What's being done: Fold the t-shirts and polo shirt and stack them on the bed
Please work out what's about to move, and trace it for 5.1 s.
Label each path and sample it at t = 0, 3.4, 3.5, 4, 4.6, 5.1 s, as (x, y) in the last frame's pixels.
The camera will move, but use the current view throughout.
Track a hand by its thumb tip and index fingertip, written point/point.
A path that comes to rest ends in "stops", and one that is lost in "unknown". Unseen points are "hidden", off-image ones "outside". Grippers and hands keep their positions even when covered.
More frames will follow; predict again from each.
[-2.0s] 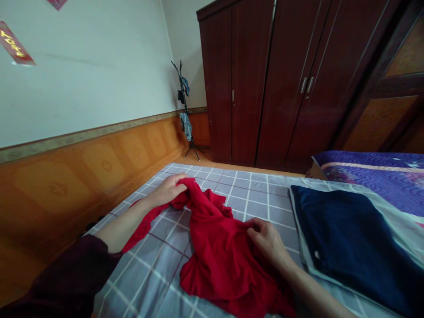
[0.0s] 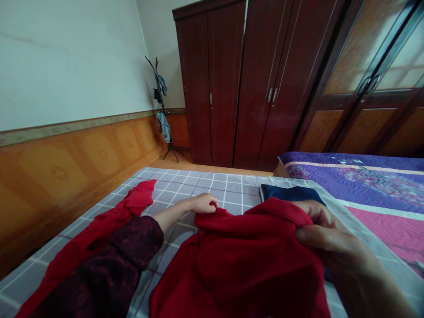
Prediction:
red t-shirt with white print: (245, 261) (185, 232) (184, 231) (195, 225) (195, 222) (190, 221)
left hand: (214, 205)/(218, 205) (145, 241)/(156, 235) (179, 228)/(191, 221) (183, 192)/(182, 184) stops
right hand: (293, 232)/(296, 239) (245, 299)/(231, 268) (208, 257)/(203, 239) (211, 211)/(212, 198) (203, 183)/(208, 176) (179, 176)/(183, 175)

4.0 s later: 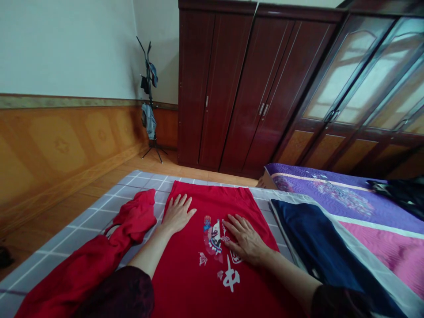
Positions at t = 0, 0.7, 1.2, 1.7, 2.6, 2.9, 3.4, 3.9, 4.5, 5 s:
red t-shirt with white print: (213, 249) (209, 243) (203, 242) (199, 238) (201, 239) (210, 237) (209, 245) (212, 260) (216, 275) (217, 282)
left hand: (193, 207)/(190, 196) (192, 205)/(187, 194) (192, 204)/(187, 194) (192, 204)/(186, 193) (188, 202)/(186, 192) (191, 203)/(185, 193) (191, 204)/(185, 193) (190, 204)/(184, 194) outside outside
right hand: (232, 232)/(229, 215) (214, 195)/(217, 187) (184, 185)/(187, 184) (177, 182)/(180, 180) (171, 182)/(175, 179) (201, 198)/(205, 189) (236, 197)/(242, 189) (250, 248)/(250, 228) outside outside

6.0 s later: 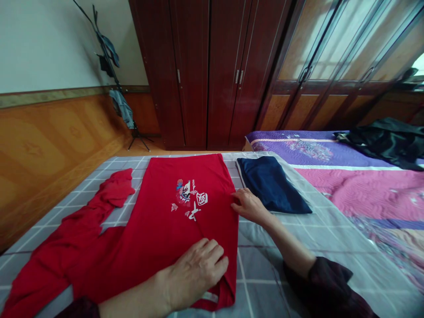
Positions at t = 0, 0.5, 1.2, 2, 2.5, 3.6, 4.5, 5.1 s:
red t-shirt with white print: (185, 216) (185, 216) (180, 217) (179, 216) (186, 216) (184, 215) (186, 208) (185, 205)
left hand: (216, 272)/(223, 268) (226, 277)/(225, 279) (231, 283)/(225, 281) (84, 273)/(73, 277) (73, 276)/(70, 286) (131, 266)/(141, 247) (129, 221)/(137, 219) (128, 223)/(131, 221)
right hand: (235, 204)/(231, 203) (224, 206)/(221, 195) (209, 221)/(207, 200) (191, 268)/(177, 239) (189, 269)/(178, 240) (170, 272)/(159, 246) (152, 246)/(147, 224) (157, 237)/(151, 219)

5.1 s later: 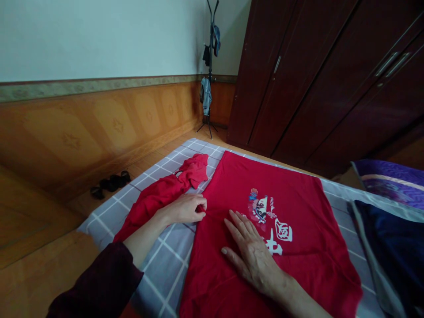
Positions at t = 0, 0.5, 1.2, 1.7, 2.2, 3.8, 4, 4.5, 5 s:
red t-shirt with white print: (268, 234) (268, 234) (265, 242) (254, 236) (266, 252) (292, 286) (273, 228) (262, 224) (258, 229)
left hand: (202, 212)/(204, 212) (220, 273)/(224, 225) outside/(234, 275) unknown
right hand: (226, 249)/(223, 223) (233, 238)/(228, 219) outside/(302, 285) (309, 239)/(317, 223) outside/(306, 301) outside (343, 220)/(336, 229) (356, 288)/(352, 271) (377, 308)/(358, 282)

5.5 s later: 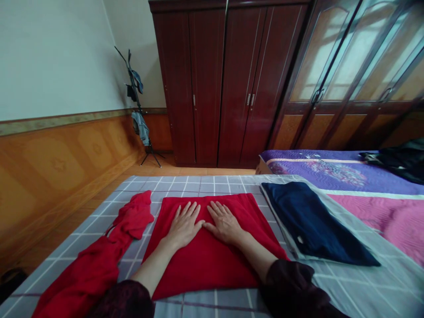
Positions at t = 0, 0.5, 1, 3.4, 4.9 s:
red t-shirt with white print: (211, 242) (211, 240) (209, 240) (174, 241) (180, 238)
left hand: (200, 220)/(199, 206) (196, 217)/(194, 202) (218, 244)/(212, 216) (161, 222)/(166, 204) (196, 248)/(203, 228)
right hand: (207, 220)/(210, 205) (210, 221)/(213, 204) (216, 232)/(217, 214) (194, 265)/(186, 263) (206, 291)/(204, 293)

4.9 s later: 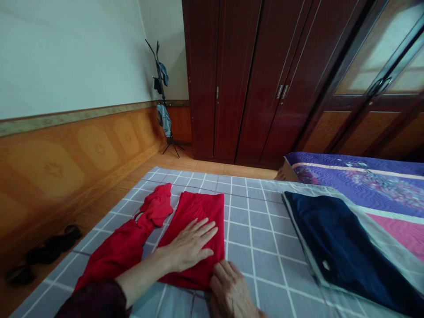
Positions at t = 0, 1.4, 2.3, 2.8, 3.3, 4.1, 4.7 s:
red t-shirt with white print: (195, 237) (207, 254) (214, 255) (216, 252) (235, 252) (355, 249) (339, 248)
left hand: (210, 251)/(218, 231) (174, 275)/(180, 247) (186, 220)/(182, 212) unknown
right hand: (216, 292)/(215, 294) (257, 280)/(246, 287) (250, 265)/(250, 247) (258, 273)/(250, 262) (280, 275)/(263, 256) outside (352, 247)/(361, 234)

